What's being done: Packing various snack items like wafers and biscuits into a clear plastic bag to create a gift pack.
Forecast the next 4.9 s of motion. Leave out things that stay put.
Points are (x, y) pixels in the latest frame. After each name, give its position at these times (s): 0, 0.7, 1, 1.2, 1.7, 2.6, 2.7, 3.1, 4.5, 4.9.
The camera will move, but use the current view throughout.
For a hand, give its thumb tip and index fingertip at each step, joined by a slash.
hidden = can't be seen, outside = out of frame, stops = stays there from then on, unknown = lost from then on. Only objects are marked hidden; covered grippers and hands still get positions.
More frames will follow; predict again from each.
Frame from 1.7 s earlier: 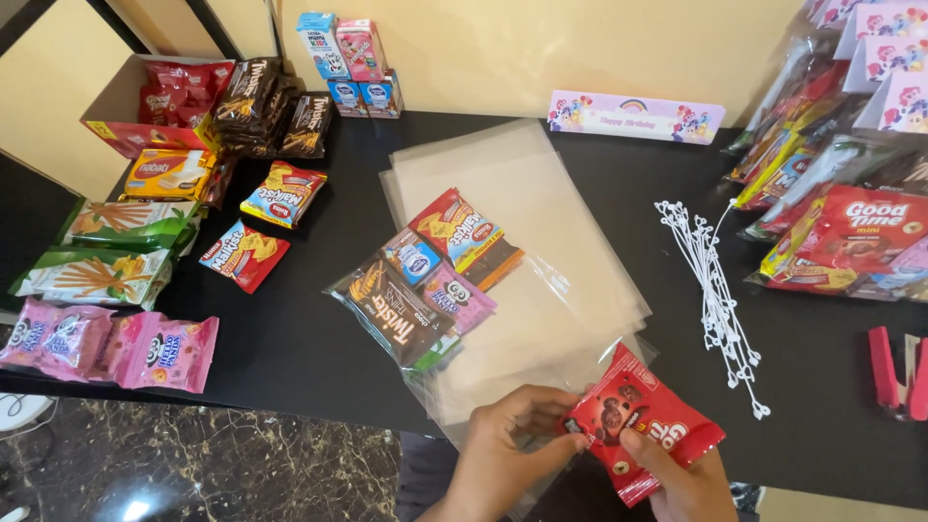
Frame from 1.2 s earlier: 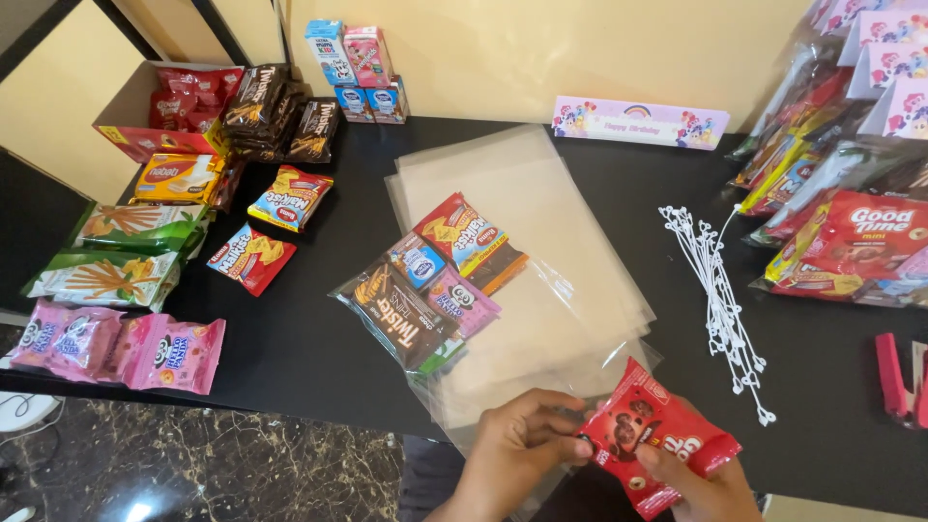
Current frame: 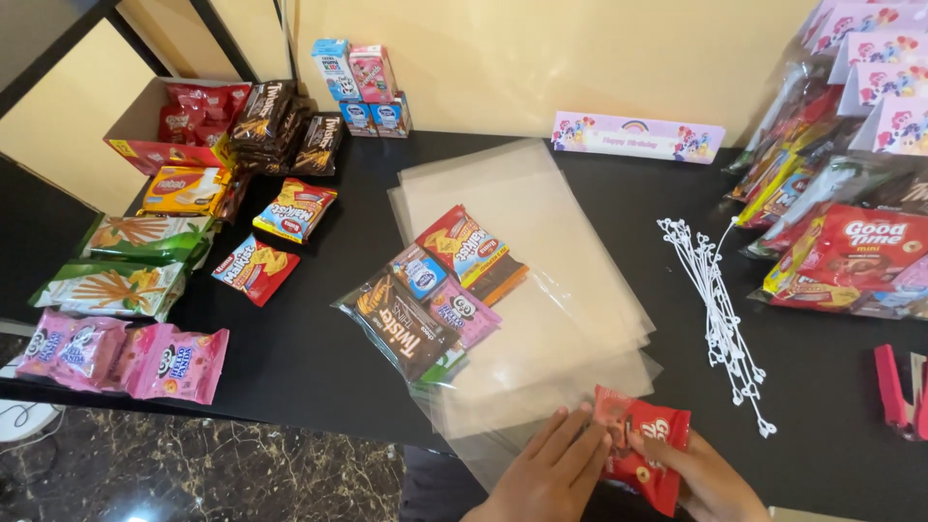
red Good Time cookie packet: (641, 447) (551, 332) (531, 319) (527, 314) (521, 301) (515, 297) (514, 296) (506, 289) stops
left hand: (598, 470)/(608, 445) (596, 463)/(611, 431) (600, 465)/(613, 425) (600, 460)/(615, 429) (604, 467)/(621, 437) (602, 469)/(617, 443) (605, 469)/(618, 441) (607, 470)/(616, 438) (609, 471)/(618, 450) (611, 470)/(619, 446)
right hand: (633, 438)/(609, 420) (536, 409)/(522, 409) (510, 359)/(503, 359) (512, 325)/(508, 327) (510, 298)/(507, 293) (509, 296)/(517, 291) (510, 296)/(515, 291) (504, 288)/(506, 292) (478, 334)/(476, 289) (482, 338)/(488, 281)

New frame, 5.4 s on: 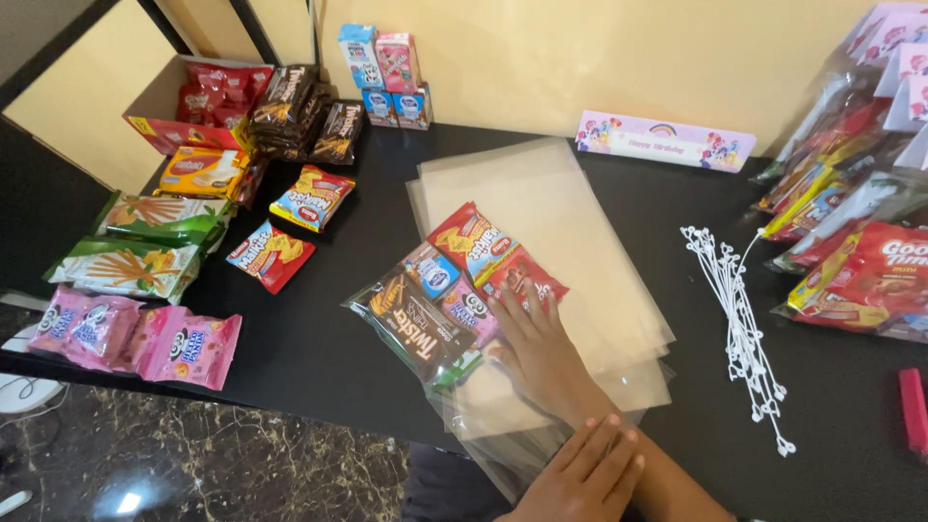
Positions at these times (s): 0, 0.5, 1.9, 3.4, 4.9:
left hand: (630, 481)/(639, 456) (629, 484)/(636, 461) (624, 481)/(636, 465) (558, 417)/(568, 366) (545, 415)/(541, 354)
right hand: (492, 345)/(489, 300) (495, 362)/(490, 314) (493, 334)/(500, 283) (571, 382)/(581, 331) (553, 356)/(571, 309)

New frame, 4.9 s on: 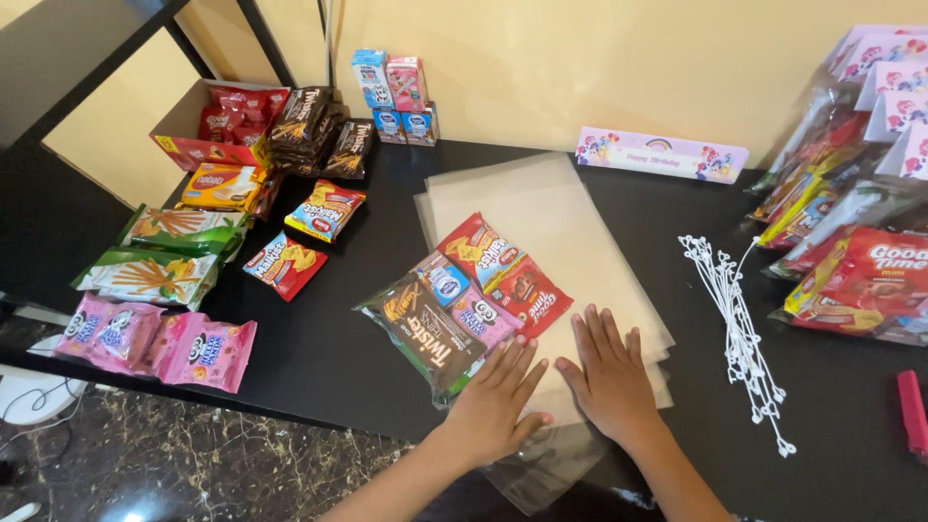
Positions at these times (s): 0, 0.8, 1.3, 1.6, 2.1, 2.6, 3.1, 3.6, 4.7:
red Good Time cookie packet: (528, 297) (528, 297) (528, 297) (528, 297) (528, 297) (543, 300) (522, 219) (472, 191) (516, 181)
clear plastic bag of snacks: (505, 351) (506, 351) (504, 358) (504, 350) (504, 345) (528, 336) (538, 270) (552, 225) (568, 200)
left hand: (551, 416)/(547, 357) (551, 417)/(545, 358) (554, 452)/(564, 387) (569, 427)/(577, 375) (608, 330)/(608, 316) (610, 283)/(599, 282) (580, 157)/(571, 164) (471, 73)/(465, 87) (477, 141)/(468, 155)
right hand: (558, 360)/(576, 315) (542, 351)/(560, 309) (564, 363)/(580, 318) (594, 387)/(623, 343) outside/(541, 499) (487, 507)/(481, 517) (538, 384)/(554, 358) (679, 280)/(688, 270) (722, 157)/(721, 166)

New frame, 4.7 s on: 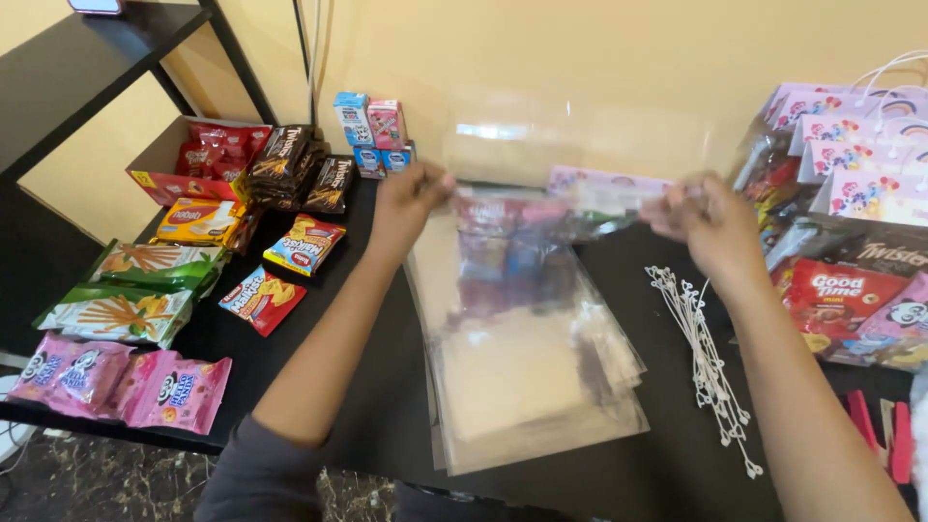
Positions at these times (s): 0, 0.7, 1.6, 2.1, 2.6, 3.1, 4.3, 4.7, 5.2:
red Good Time cookie packet: (490, 215) (486, 331) stops
clear plastic bag of snacks: (539, 232) (533, 329) stops
left hand: (453, 178)/(445, 191) (469, 426)/(482, 393) (466, 411)/(459, 407) (466, 410)/(454, 395) (568, 456)/(560, 412) (578, 471)/(558, 413) stops
right hand: (675, 192)/(674, 200) (647, 431)/(633, 402) (642, 410)/(649, 403) (638, 411)/(634, 397) (635, 412)/(633, 405) (635, 414)/(630, 400) (577, 443)/(566, 428) (580, 446)/(568, 426) (639, 444)/(632, 426)

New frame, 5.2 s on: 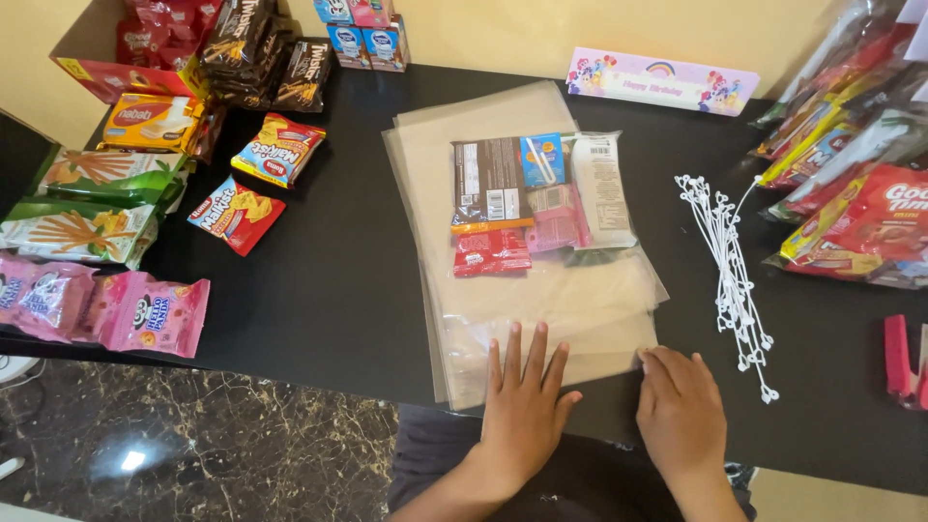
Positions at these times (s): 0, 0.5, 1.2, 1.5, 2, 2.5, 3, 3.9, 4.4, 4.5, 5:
left hand: (581, 394)/(566, 341) (586, 402)/(573, 344) (594, 398)/(576, 347) (574, 387)/(563, 349) (507, 382)/(508, 351) (450, 379)/(455, 349) (442, 378)/(446, 347) (441, 362)/(458, 328) (444, 338)/(457, 326) (443, 329)/(455, 322) (441, 300)/(431, 278)
right hand: (651, 373)/(644, 354) (639, 365)/(642, 366) (586, 350)/(644, 365) (625, 344)/(647, 357) (638, 351)/(649, 362) (637, 352)/(650, 366) (638, 352)/(649, 364) (645, 364)/(641, 326) (651, 338)/(639, 323) (649, 330)/(640, 323) (657, 306)/(660, 290)

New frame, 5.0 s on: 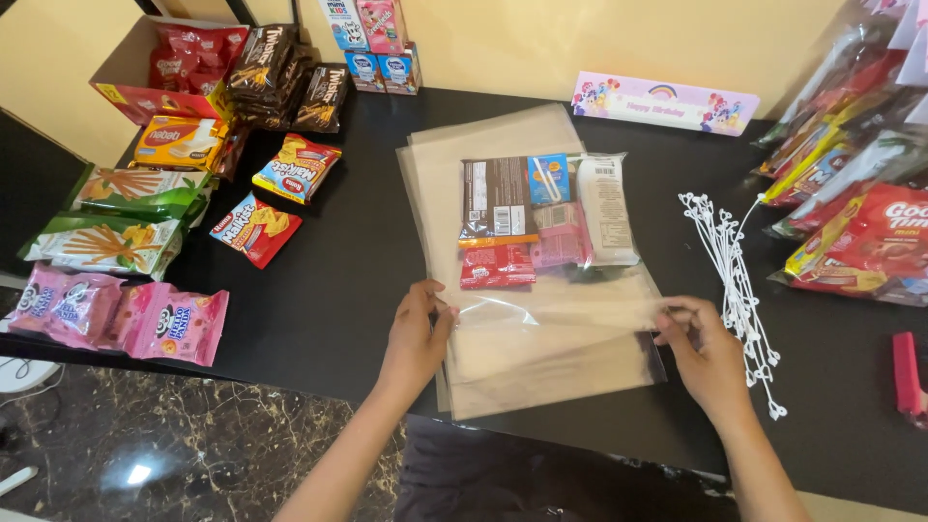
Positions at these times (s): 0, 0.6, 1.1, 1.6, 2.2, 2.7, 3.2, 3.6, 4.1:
clear plastic bag of snacks: (548, 254) (549, 254) (548, 251) (548, 250) (548, 250) (547, 250) (545, 247) (545, 244) (545, 233)
left hand: (450, 311)/(441, 289) (451, 309)/(448, 300) (451, 315)/(445, 314) (452, 317)/(448, 311) (450, 316)/(458, 301) (541, 345)/(546, 305) (523, 324)/(548, 298) (526, 319)/(547, 296) (501, 319)/(526, 316)
right hand: (661, 318)/(664, 304) (662, 316)/(654, 315) (656, 318)/(654, 307) (650, 316)/(654, 303) (651, 319)/(645, 298) (648, 324)/(638, 305) (643, 324)/(639, 301) (590, 327)/(585, 298) (610, 302)/(589, 284)

